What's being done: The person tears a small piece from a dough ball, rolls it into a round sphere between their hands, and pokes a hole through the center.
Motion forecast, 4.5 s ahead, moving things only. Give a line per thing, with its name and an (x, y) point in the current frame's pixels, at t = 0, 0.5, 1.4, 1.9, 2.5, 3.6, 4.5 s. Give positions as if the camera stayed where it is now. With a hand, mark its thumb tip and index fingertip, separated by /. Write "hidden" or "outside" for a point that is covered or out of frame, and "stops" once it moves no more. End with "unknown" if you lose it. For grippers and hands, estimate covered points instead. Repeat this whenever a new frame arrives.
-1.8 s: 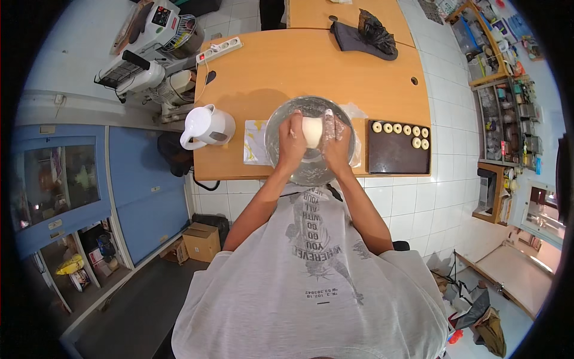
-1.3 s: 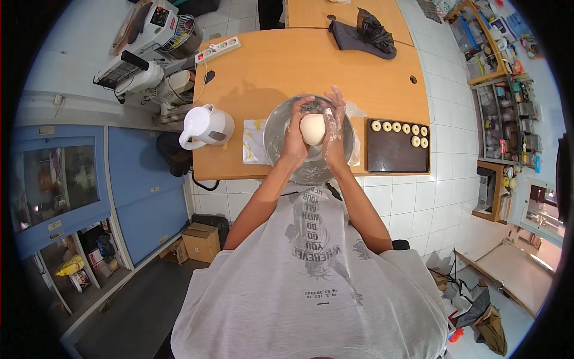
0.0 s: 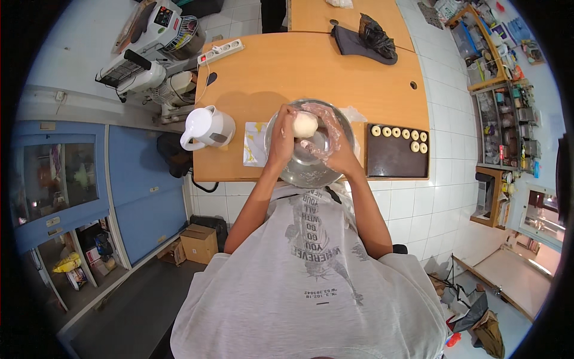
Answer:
large dough ball: (304, 125) (306, 135) (306, 131) (307, 116) (306, 132) (300, 137) (310, 138)
left hand: (291, 110)/(299, 116) (294, 111)/(306, 118) (291, 115)/(306, 115) (281, 105)/(295, 95) (297, 116)/(301, 122) (284, 120)/(299, 117) (318, 153)/(316, 119)
right hand: (304, 136)/(307, 111) (320, 120)/(312, 131) (334, 114)/(337, 101) (307, 131)/(315, 109) (320, 113)/(317, 117) (324, 117)/(334, 101) (321, 126)/(320, 119)

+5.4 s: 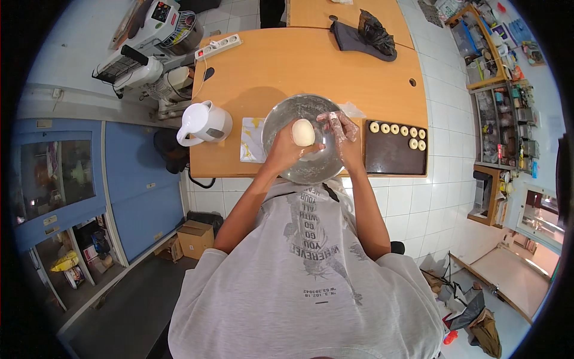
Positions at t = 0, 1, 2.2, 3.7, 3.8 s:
left hand: (321, 146)/(312, 130) (315, 152)/(306, 124) (304, 128)/(312, 138) (316, 148)/(310, 134) (316, 148)/(309, 135)
right hand: (331, 118)/(321, 120) (313, 123)/(315, 122) (314, 124)/(316, 122) (319, 145)/(316, 130) (319, 145)/(317, 130)

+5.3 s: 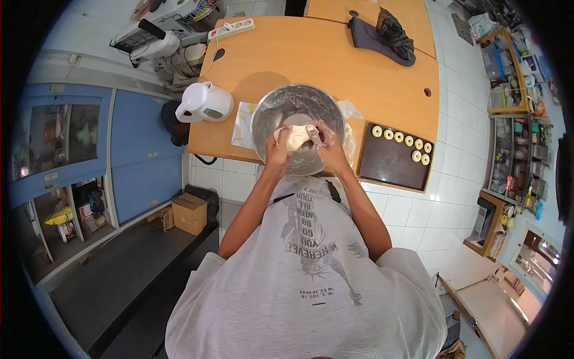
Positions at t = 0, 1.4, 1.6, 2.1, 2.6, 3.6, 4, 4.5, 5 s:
left hand: (287, 126)/(292, 127) (290, 129)/(293, 127) (287, 128)/(291, 123) (291, 136)/(286, 108) (297, 132)/(296, 130) (297, 136)/(298, 134) (297, 135)/(297, 135) (274, 127)/(278, 118) (287, 129)/(288, 126)

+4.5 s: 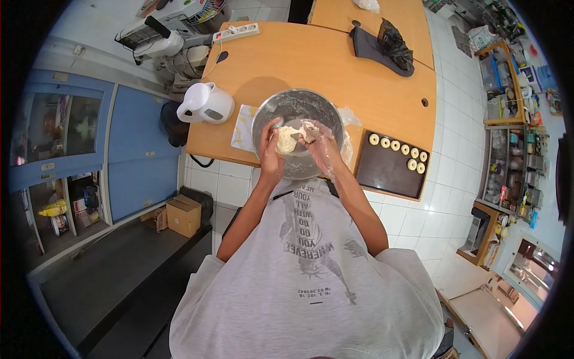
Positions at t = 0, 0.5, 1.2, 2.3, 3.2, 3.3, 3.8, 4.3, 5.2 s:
large dough ball: (286, 140) (287, 142) (271, 131) hidden hidden hidden hidden (292, 146) (292, 146)
small dough piece: (308, 130) (306, 135) (317, 134) (302, 129) (300, 138) (298, 139) (302, 139) (302, 135) (302, 127)
left hand: (274, 130)/(279, 121) (288, 133)/(288, 130) (268, 124)/(272, 121) (291, 125)/(304, 116) (293, 130)/(301, 125) (295, 131)/(303, 127) (296, 131)/(302, 125) (314, 150)/(311, 121) (308, 144)/(305, 120)
right hand: (309, 125)/(303, 121) (308, 134)/(296, 129) (308, 137)/(306, 131) (302, 137)/(304, 120) (307, 146)/(303, 131) (308, 145)/(304, 132) (306, 145)/(302, 130) (310, 138)/(309, 128) (307, 136)/(308, 120)

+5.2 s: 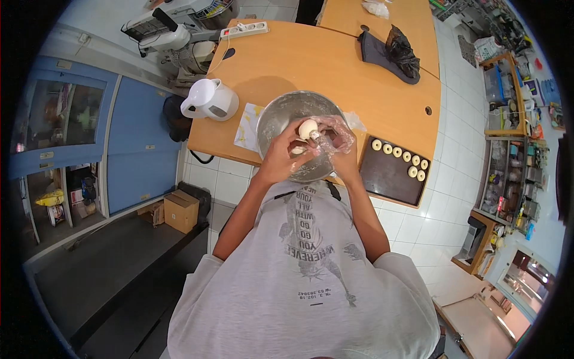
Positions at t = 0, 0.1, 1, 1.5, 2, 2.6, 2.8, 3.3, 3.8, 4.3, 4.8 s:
small dough piece: (308, 129) (308, 129) (294, 135) (307, 137) (304, 135) (305, 131) (304, 131) (302, 126) (313, 134) (300, 143) (300, 140)
left hand: (313, 147)/(311, 123) (307, 139)/(308, 122) (305, 140)/(304, 131) (312, 150)/(310, 124) (299, 135)/(300, 130) (294, 126)/(307, 120) (296, 126)/(307, 119) (305, 130)/(300, 109) (315, 140)/(315, 131) (279, 108)/(317, 101) (262, 112)/(311, 92)
right hand: (313, 139)/(315, 123) (315, 138)/(316, 122) (319, 138)/(314, 124) (309, 150)/(309, 129) (313, 142)/(314, 125) (311, 145)/(315, 127) (309, 146)/(313, 129) (312, 142)/(314, 124) (321, 125)/(320, 127) (311, 121)/(313, 111) (294, 112)/(310, 79)

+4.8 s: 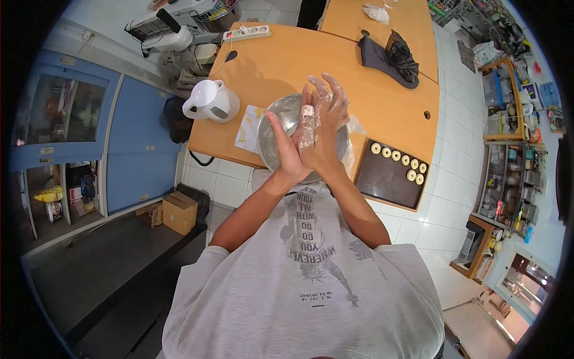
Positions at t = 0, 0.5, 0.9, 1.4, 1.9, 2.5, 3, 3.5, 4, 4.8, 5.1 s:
small dough piece: (300, 141) (301, 138) (301, 136) (305, 137) (309, 139) (290, 130) (302, 134) (313, 121) (310, 126) (309, 130) (310, 133)
left hand: (264, 112)/(311, 94) (287, 120)/(317, 90) (261, 104)/(310, 85) (268, 106)/(315, 91) (262, 97)/(313, 79) (243, 100)/(291, 81) (260, 102)/(308, 95) (306, 130)/(305, 118) (303, 136)/(298, 116) (299, 137)/(295, 126) (298, 137)/(298, 124)
right hand: (295, 113)/(311, 81) (321, 103)/(327, 84) (358, 95)/(339, 77) (301, 104)/(314, 81) (325, 92)/(326, 69) (300, 135)/(296, 116) (309, 138)/(309, 120) (321, 127)/(327, 104) (313, 144)/(317, 118) (314, 140)/(320, 117) (321, 143)/(322, 127)

